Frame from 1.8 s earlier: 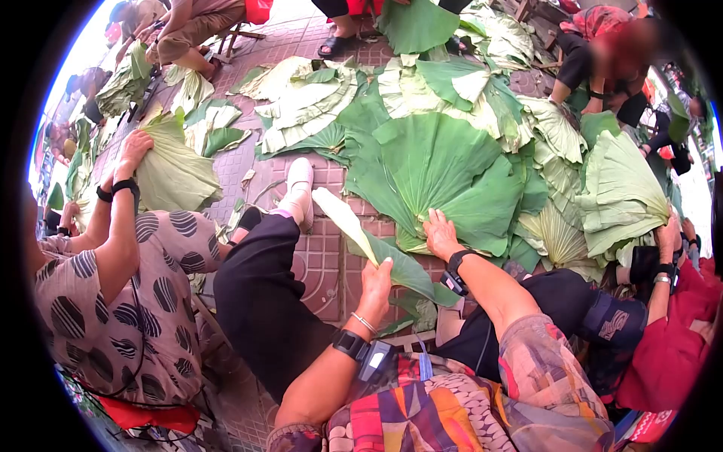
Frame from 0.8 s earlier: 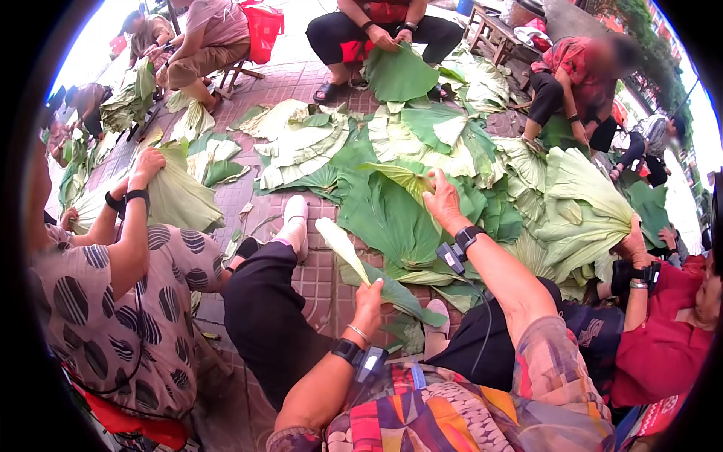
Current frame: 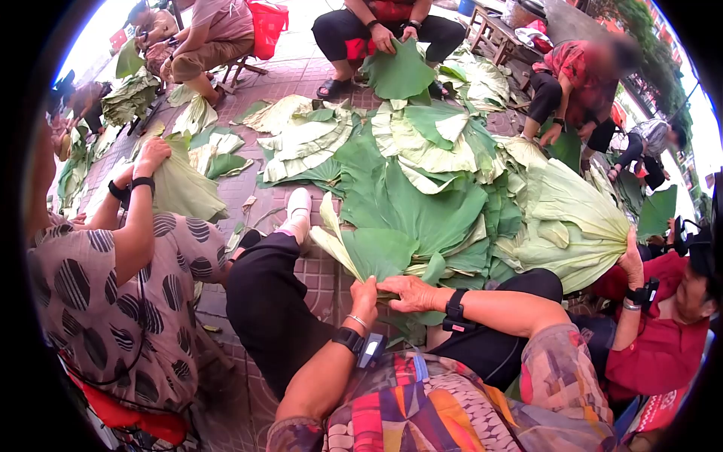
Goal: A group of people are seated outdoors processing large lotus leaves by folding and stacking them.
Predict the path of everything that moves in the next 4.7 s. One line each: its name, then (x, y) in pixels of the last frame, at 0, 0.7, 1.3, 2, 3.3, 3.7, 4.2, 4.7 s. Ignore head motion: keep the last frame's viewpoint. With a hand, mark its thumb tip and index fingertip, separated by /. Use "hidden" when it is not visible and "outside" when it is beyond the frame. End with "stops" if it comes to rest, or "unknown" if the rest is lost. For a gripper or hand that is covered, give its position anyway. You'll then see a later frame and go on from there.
bundle of folded lotus leaves: (359, 262) (358, 275) (362, 269) (345, 260) (362, 269) (365, 270) (341, 261) (359, 269)
green lotus leaf: (382, 253) (377, 277) (379, 278) hidden hidden hidden hidden hidden
green lotus leaf: (424, 215) (424, 213) (427, 194) (375, 261) (380, 272) (382, 272) hidden hidden
green lotus leaf: hidden hidden hidden (419, 210) (423, 195) (411, 175) (377, 249) (384, 261)
left hand: (373, 273)/(374, 272) (356, 279)/(356, 272) (361, 277)/(362, 271) (342, 263)/(361, 269) (368, 279)/(367, 274) (367, 271)/(369, 272) (359, 265)/(365, 271) (368, 282)/(366, 280)
right hand: (390, 298)/(378, 284) (423, 272)/(416, 263) (429, 209)/(429, 201) (371, 290)/(364, 279) (428, 230)/(430, 227) (437, 192)/(437, 186) (389, 293)/(382, 285) (407, 264)/(402, 260)

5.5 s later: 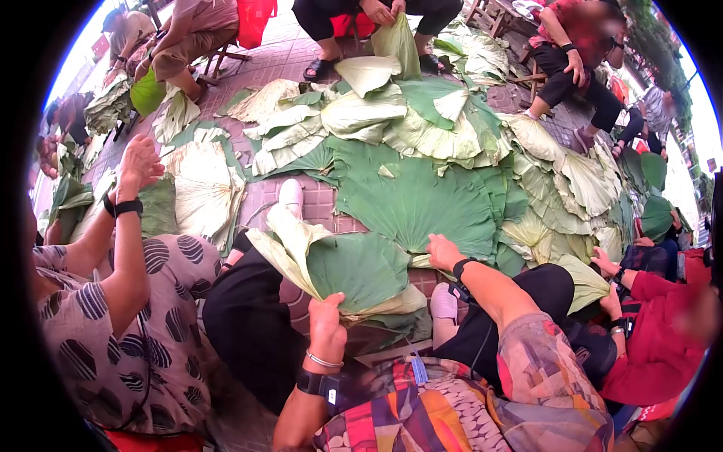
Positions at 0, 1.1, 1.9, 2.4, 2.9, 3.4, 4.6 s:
bundle of folded lotus leaves: (333, 277) (343, 274) (359, 284) (352, 278) (356, 275) (333, 267) (358, 278)
green lotus leaf: (356, 269) (363, 282) hidden hidden hidden hidden hidden
green lotus leaf: (418, 203) (387, 225) (395, 299) (390, 290) (390, 286) hidden hidden
green lotus leaf: hidden (448, 238) (448, 238) (425, 203) (437, 182) (329, 432) (353, 270)
left hand: (342, 293)/(338, 277) (340, 279)/(359, 277) (369, 296)/(365, 286) (370, 293)/(366, 283) (359, 282)/(364, 279) (343, 280)/(365, 282) (369, 293)/(369, 287)
right hand: (434, 254)/(432, 251) (385, 265)/(371, 249) (409, 242)/(407, 230) (426, 261)/(418, 248) (449, 173)/(452, 161) (373, 303)/(361, 293) (414, 244)/(412, 225)

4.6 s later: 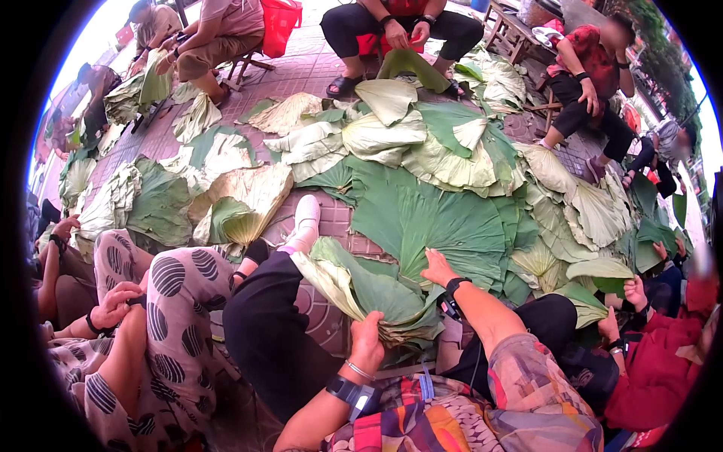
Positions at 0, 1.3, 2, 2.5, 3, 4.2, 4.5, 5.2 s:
bundle of folded lotus leaves: (371, 297) (353, 297) (351, 293) (362, 299) (362, 301) (377, 303) stops
green lotus leaf: (441, 226) (358, 315) (358, 317) (370, 297) (375, 299) (389, 303) (392, 305) hidden
green lotus leaf: hidden (412, 248) (412, 248) (412, 248) (412, 248) (458, 214) (420, 224) (386, 286)
right hand: (425, 267)/(425, 249) (384, 311)/(377, 305) (389, 330)/(378, 322) (404, 308)/(402, 312) (399, 305)/(405, 308) (465, 202)/(468, 195) (419, 269)/(410, 256) (401, 304)/(394, 302)

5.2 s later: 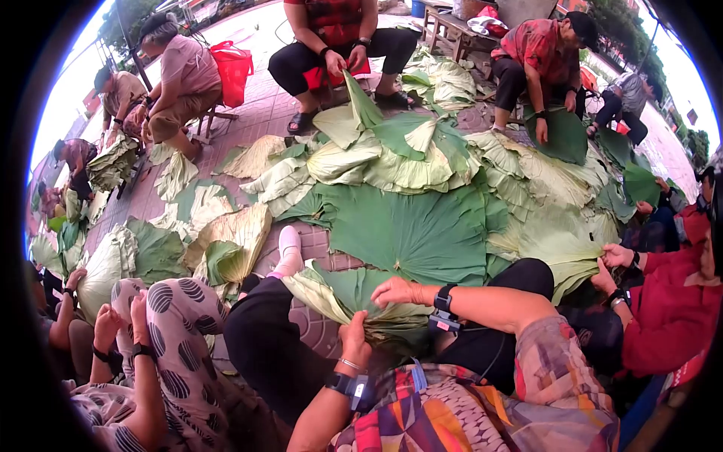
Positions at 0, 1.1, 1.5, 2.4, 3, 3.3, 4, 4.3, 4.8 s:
green lotus leaf: (412, 232) (408, 219) (395, 247) (313, 318) (342, 255) (343, 258) (344, 266) (344, 246) (350, 280)
large green lotus leaf: hidden (344, 240) (344, 240) (344, 240) (344, 240) (344, 240) (344, 240) (384, 204) (386, 200)
right hand: (379, 301)/(374, 301) (426, 220)/(429, 211) (401, 207)/(399, 199) (381, 315)/(362, 309) (427, 285)/(422, 280) (425, 286)/(417, 278) (421, 282)/(418, 278) (421, 282)/(417, 275) (413, 202)/(414, 194)

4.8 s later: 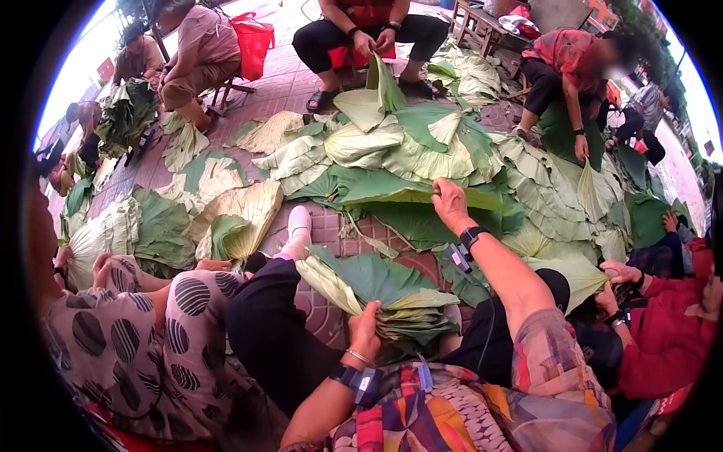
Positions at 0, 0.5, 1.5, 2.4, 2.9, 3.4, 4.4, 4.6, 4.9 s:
large green lotus leaf: (424, 194) (373, 295) (372, 254) (370, 215) (369, 267) hidden hidden hidden hidden
large green lotus leaf: hidden (428, 207) (428, 207) (421, 194) (391, 199) (379, 272) (389, 271) (391, 270) (395, 275)
green lotus leaf: hidden hidden hidden (412, 205) (412, 205) (412, 205) (412, 205) (415, 188) (391, 163)
right hand: (435, 195)/(437, 187) (402, 296)/(390, 292) (411, 267)/(404, 254) (423, 206)/(422, 201) (410, 228)/(401, 221) (407, 310)/(382, 298) (434, 256)/(430, 248) (429, 240)/(426, 231) (428, 175)/(427, 160)

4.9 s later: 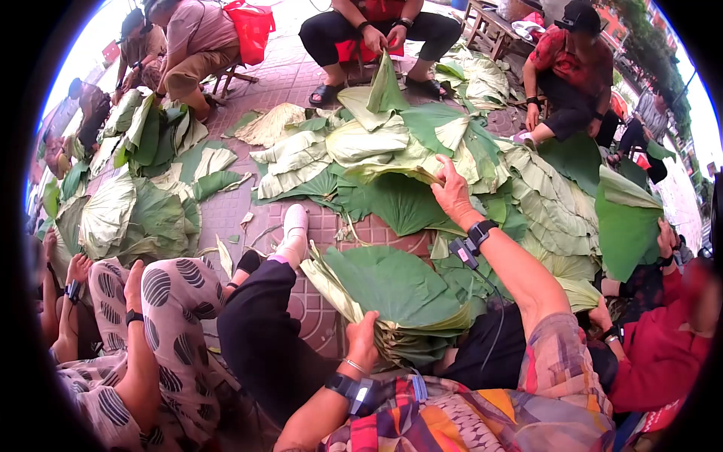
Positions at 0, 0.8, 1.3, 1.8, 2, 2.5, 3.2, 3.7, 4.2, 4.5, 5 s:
bundle of folded lotus leaves: (386, 303) (373, 312) (383, 302) (380, 292) (380, 293) (383, 300) (374, 305) (380, 301) (384, 293) stops
green lotus leaf: (401, 172) (376, 302) (393, 279) (384, 247) (382, 248) (387, 287) hidden hidden hidden hidden hidden
green lotus leaf: (401, 203) (401, 203) (401, 203) (401, 203) (404, 197) (387, 191) (377, 279) (388, 283) (391, 274) (390, 274) (391, 282)
bright green lotus leaf: hidden (470, 214) (470, 214) (470, 214) (470, 214) (470, 214) (470, 214) (470, 214) (470, 214) (470, 214) (447, 197)
right hand: (435, 182)/(435, 167) (405, 320)/(381, 313) (421, 270)/(410, 257) (422, 245)/(416, 233) (418, 230)/(412, 222) (410, 206)/(400, 186) (410, 314)/(382, 312) (404, 320)/(389, 311) (435, 249)/(434, 239) (436, 237)/(432, 225) (445, 191)/(451, 176)

